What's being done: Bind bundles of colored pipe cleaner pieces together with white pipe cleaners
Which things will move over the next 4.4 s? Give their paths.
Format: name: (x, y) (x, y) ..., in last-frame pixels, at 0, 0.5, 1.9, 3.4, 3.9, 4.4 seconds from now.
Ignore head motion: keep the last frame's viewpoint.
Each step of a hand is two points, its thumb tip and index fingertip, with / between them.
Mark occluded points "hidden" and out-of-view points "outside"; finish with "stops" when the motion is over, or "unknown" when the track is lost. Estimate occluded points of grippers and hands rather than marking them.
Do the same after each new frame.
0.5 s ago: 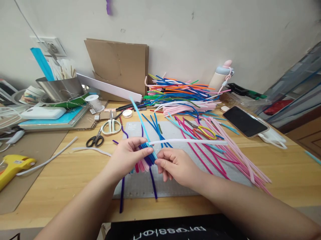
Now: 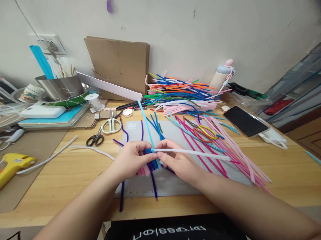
bundle of colored pipe cleaners on a white stem: (150, 161) (152, 161) (149, 155) (153, 155) stops
left hand: (159, 155)/(153, 158) (157, 152)/(155, 152) (153, 144)/(150, 142) (154, 151)/(156, 151) (154, 149)/(156, 150) (154, 151)/(158, 149)

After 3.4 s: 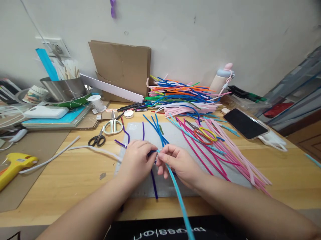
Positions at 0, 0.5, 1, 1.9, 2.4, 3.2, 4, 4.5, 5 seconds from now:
left hand: (155, 152)/(157, 152) (155, 150)/(158, 150) (155, 151)/(159, 150) (157, 147)/(156, 147) (157, 147)/(156, 146) (160, 150)/(156, 148) (156, 146)/(153, 146) stops
right hand: (158, 152)/(161, 157) (159, 152)/(161, 151) (159, 153)/(158, 153) (160, 149)/(154, 147) (161, 151)/(152, 150) (159, 154)/(161, 164) stops

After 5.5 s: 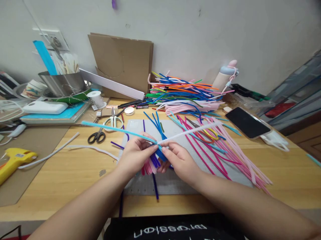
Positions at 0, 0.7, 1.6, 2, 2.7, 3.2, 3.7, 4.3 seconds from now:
left hand: (161, 146)/(154, 142) (162, 148)/(159, 147) (159, 149)/(159, 153) (159, 147)/(160, 147) (158, 143)/(156, 144) (157, 143)/(157, 145) (156, 148)/(160, 148) (160, 147)/(159, 148)
right hand: (160, 149)/(157, 150) (159, 149)/(156, 154) (158, 149)/(153, 154) (159, 149)/(157, 154) (159, 152)/(156, 159) (163, 150)/(164, 160) (159, 154)/(158, 164) (162, 153)/(175, 161)

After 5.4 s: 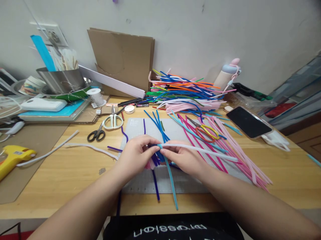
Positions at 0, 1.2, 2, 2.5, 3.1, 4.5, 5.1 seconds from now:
bundle of colored pipe cleaners on a white stem: (155, 157) (150, 154) (151, 158) (150, 160) (149, 158) (145, 154) (150, 156)
left hand: (159, 147)/(161, 147) (155, 140)/(152, 143) (158, 143)/(155, 145) (161, 146)/(158, 148) (158, 143)/(155, 148) (154, 138)/(150, 144) (158, 142)/(156, 146)
right hand: (160, 150)/(160, 158) (163, 160)/(159, 159) (157, 155)/(162, 164) (157, 156)/(168, 168) (156, 159)/(167, 172) (161, 158)/(164, 166) (162, 154)/(166, 163)

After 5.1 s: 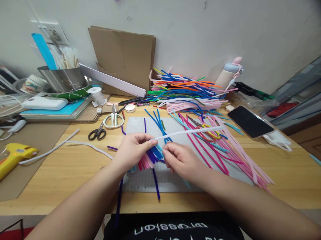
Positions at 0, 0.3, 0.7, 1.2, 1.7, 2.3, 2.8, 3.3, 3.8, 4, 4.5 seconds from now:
bundle of colored pipe cleaners on a white stem: (151, 155) (152, 155) (152, 156) (155, 161) (152, 167) (151, 172) (151, 172) (153, 151) (154, 149) (154, 151) (149, 149)
left hand: (159, 141)/(157, 145) (159, 142)/(156, 146) (160, 144)/(157, 146) (164, 150)/(162, 151) (163, 153)/(161, 157) (164, 162)/(162, 164) (163, 161)/(161, 164) (157, 141)/(155, 144) (157, 141)/(157, 136) (160, 143)/(159, 142) (157, 138)/(155, 141)
right hand: (163, 153)/(166, 162) (166, 153)/(168, 159) (164, 153)/(168, 159) (164, 145)/(164, 147) (165, 156)/(161, 154) (166, 159)/(161, 161) (165, 157)/(161, 161) (160, 147)/(158, 146) (157, 150)/(155, 152) (156, 151)/(155, 153) (160, 149)/(162, 153)

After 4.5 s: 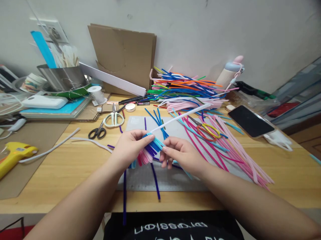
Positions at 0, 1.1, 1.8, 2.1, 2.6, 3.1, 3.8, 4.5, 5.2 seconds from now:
bundle of colored pipe cleaners on a white stem: (149, 148) (147, 148) (146, 147) (151, 144) (153, 151) (154, 148) (151, 149) (149, 151) (154, 155)
left hand: (157, 137)/(155, 141) (153, 133)/(153, 136) (154, 134)/(152, 140) (151, 142)/(151, 141) (158, 150)/(162, 151) (159, 141)/(156, 144) (158, 138)/(157, 137) (158, 139)/(155, 139) (163, 147)/(161, 141)
right hand: (161, 148)/(163, 152) (162, 145)/(164, 144) (167, 150)/(168, 144) (168, 150)/(168, 154) (163, 152)/(158, 151) (159, 150)/(158, 158) (165, 141)/(160, 152) (159, 148)/(160, 158) (161, 146)/(161, 152)

